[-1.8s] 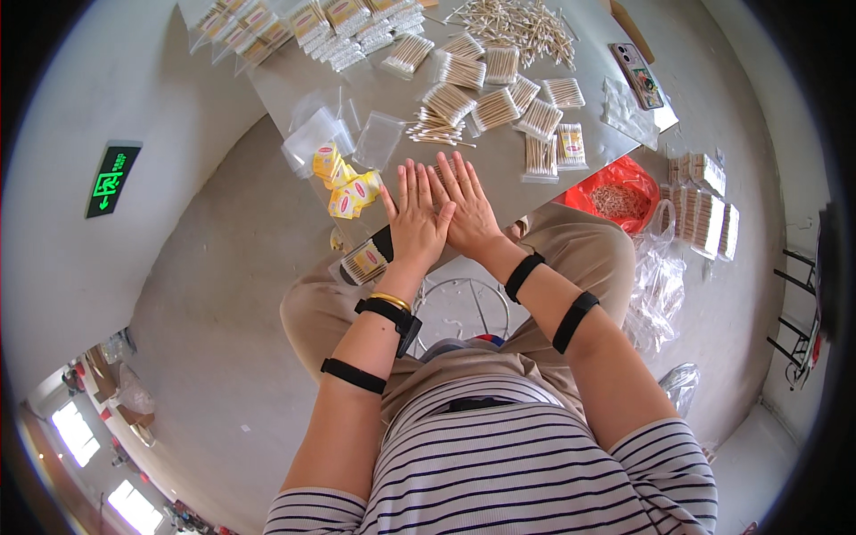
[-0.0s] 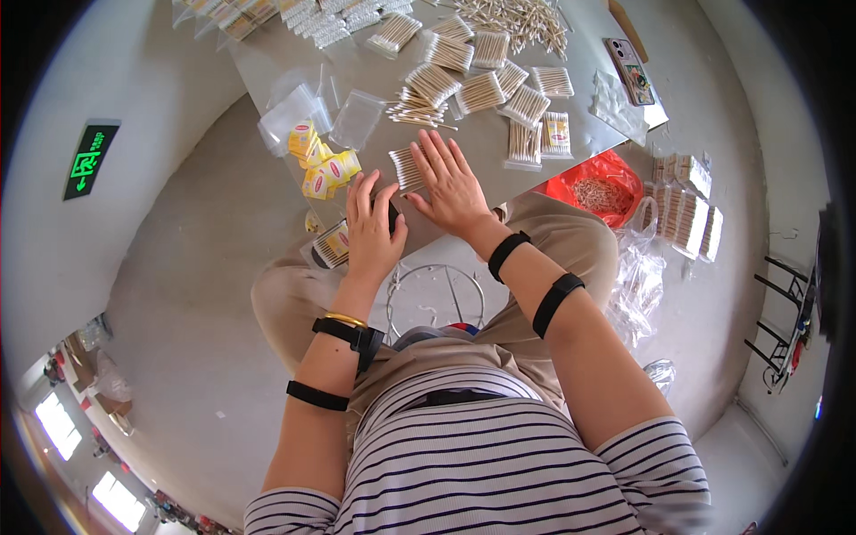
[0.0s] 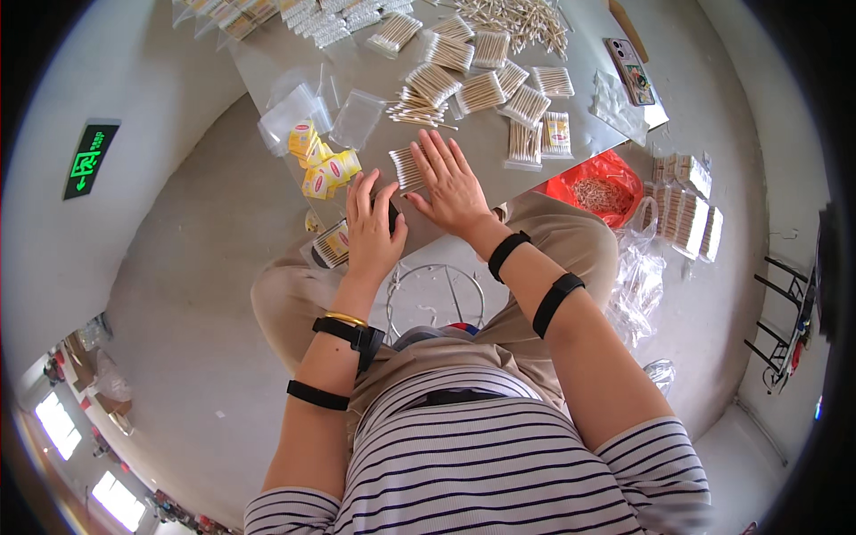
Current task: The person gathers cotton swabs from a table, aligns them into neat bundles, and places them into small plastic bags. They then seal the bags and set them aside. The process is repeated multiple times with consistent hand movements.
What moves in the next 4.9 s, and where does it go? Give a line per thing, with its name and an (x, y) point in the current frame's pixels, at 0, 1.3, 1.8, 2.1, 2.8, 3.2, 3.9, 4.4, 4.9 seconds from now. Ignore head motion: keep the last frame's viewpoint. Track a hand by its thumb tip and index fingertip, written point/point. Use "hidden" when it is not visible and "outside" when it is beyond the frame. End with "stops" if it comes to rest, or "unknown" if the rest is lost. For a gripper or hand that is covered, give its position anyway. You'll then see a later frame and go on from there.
left hand: (399, 217)/(395, 187) (408, 208)/(396, 172) (409, 203)/(394, 166) (408, 203)/(393, 165) (407, 200)/(391, 161) (403, 191)/(393, 158) (395, 165)/(392, 139) (407, 193)/(394, 156) (416, 199)/(399, 156)

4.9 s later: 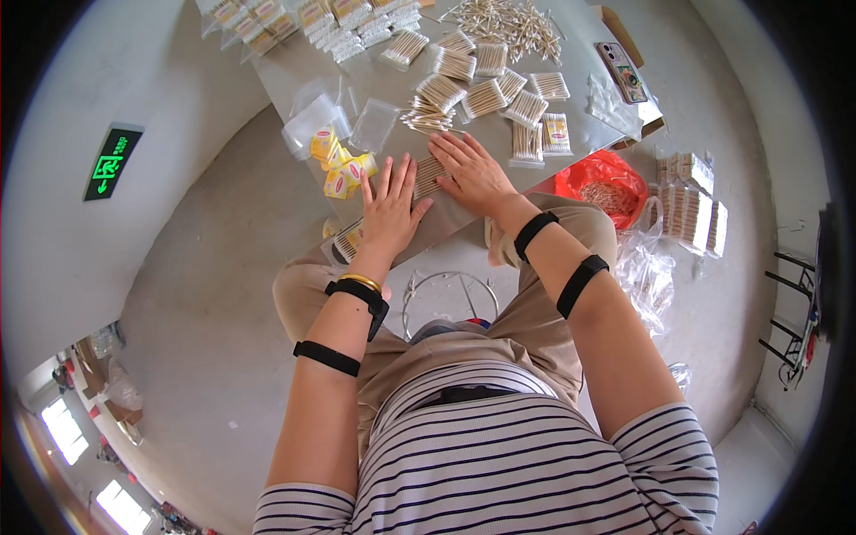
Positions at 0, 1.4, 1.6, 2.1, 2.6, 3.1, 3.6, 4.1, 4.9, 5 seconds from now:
row of cotton swabs: (428, 174) (432, 184) (433, 186) (429, 180) (410, 201) (394, 218) (391, 222) (387, 220) (396, 215) (396, 214)
left hand: (430, 201)/(413, 161) (445, 199)/(416, 160) (445, 202)/(418, 162) (317, 241)/(293, 229) (333, 222)/(344, 236) (333, 223)/(351, 234) (333, 223)/(352, 233) (387, 243)/(361, 215) (415, 249)/(382, 210) (415, 243)/(382, 205)
right hand: (436, 180)/(431, 141) (426, 204)/(429, 160) (426, 206)/(427, 160) (420, 208)/(425, 159) unknown

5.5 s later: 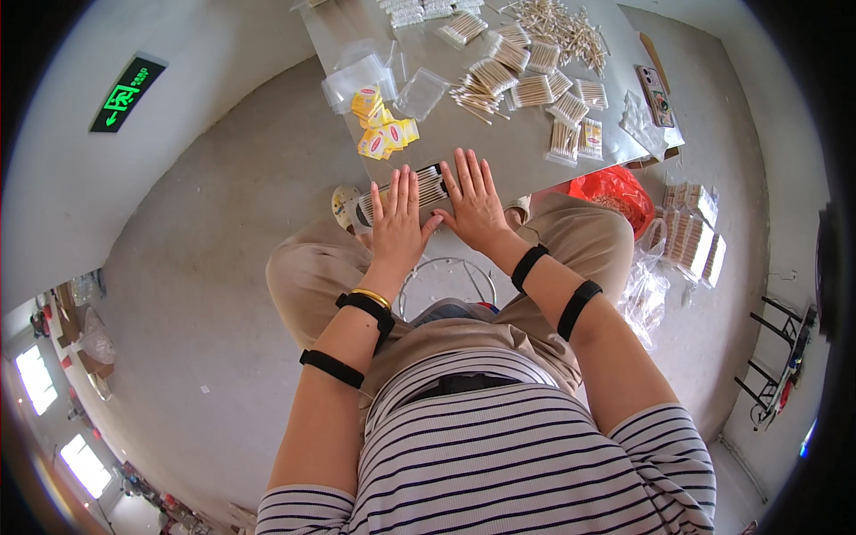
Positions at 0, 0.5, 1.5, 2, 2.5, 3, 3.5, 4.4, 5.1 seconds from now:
row of cotton swabs: (425, 187) (426, 188) (415, 189) (413, 193) (410, 196) (404, 197) (407, 198) (412, 197) (405, 201)
right hand: (434, 213)/(443, 163) (429, 216)/(439, 164) (424, 216)/(421, 170) unknown

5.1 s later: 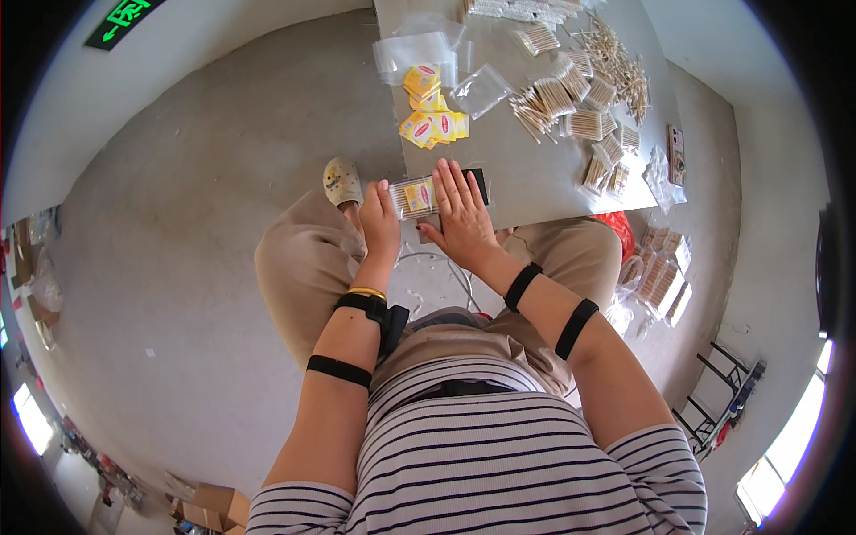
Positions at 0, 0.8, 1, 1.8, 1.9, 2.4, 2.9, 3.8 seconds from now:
bunch of loose cotton swabs: (530, 119) (530, 119) (530, 119) (519, 122) (520, 124) (501, 145) stops
left hand: (382, 180)/(388, 195) (335, 175)/(342, 183) (433, 161)/(425, 153) (498, 127)/(507, 109) (499, 129)/(503, 114) (486, 153)/(485, 140) (506, 124)/(496, 122) (493, 131)/(492, 127)
right hand: (418, 227)/(436, 170) (443, 217)/(451, 172) (506, 182)/(520, 162) (527, 167)/(535, 169) stops

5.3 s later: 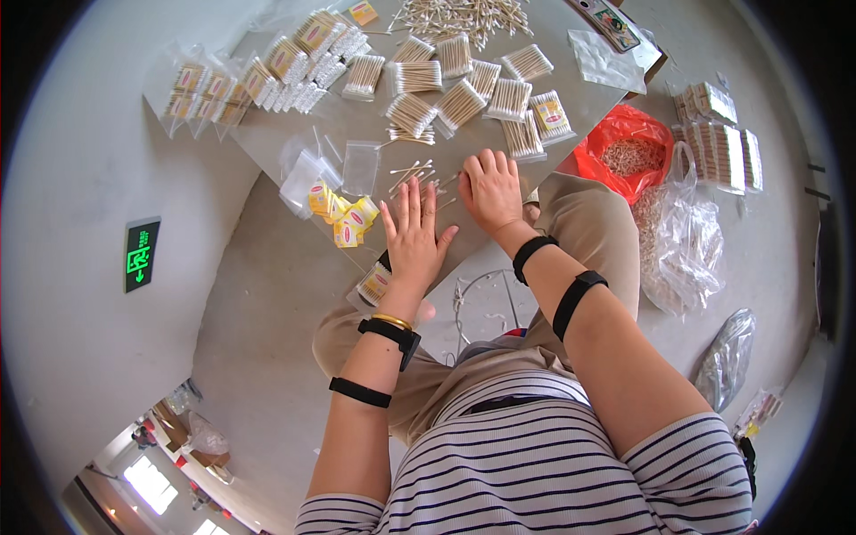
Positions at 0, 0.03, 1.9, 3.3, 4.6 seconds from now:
left hand: (455, 227)/(428, 183) (456, 228)/(429, 184) (432, 212)/(431, 209) (403, 188)/(411, 173) (459, 214)/(420, 173)

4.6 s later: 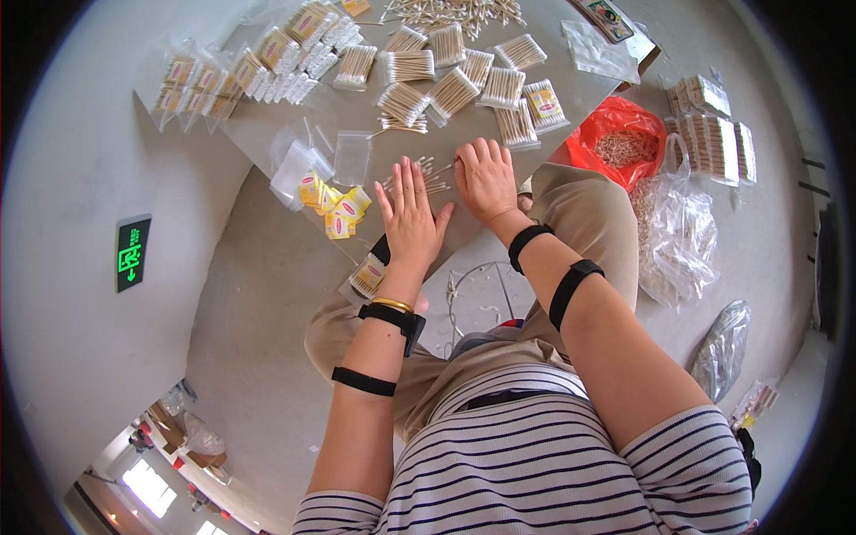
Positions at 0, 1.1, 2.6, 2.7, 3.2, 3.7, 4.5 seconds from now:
left hand: (453, 204)/(413, 164) (429, 213)/(382, 183) (441, 225)/(402, 197) (442, 224)/(405, 196) (445, 225)/(410, 195) (447, 220)/(404, 201) (445, 216)/(411, 199)
right hand: (458, 164)/(461, 159) (440, 200)/(435, 152) (432, 187)/(429, 183) (431, 186)/(429, 183) (430, 183)/(426, 178) (444, 195)/(433, 190) (442, 184)/(427, 181)

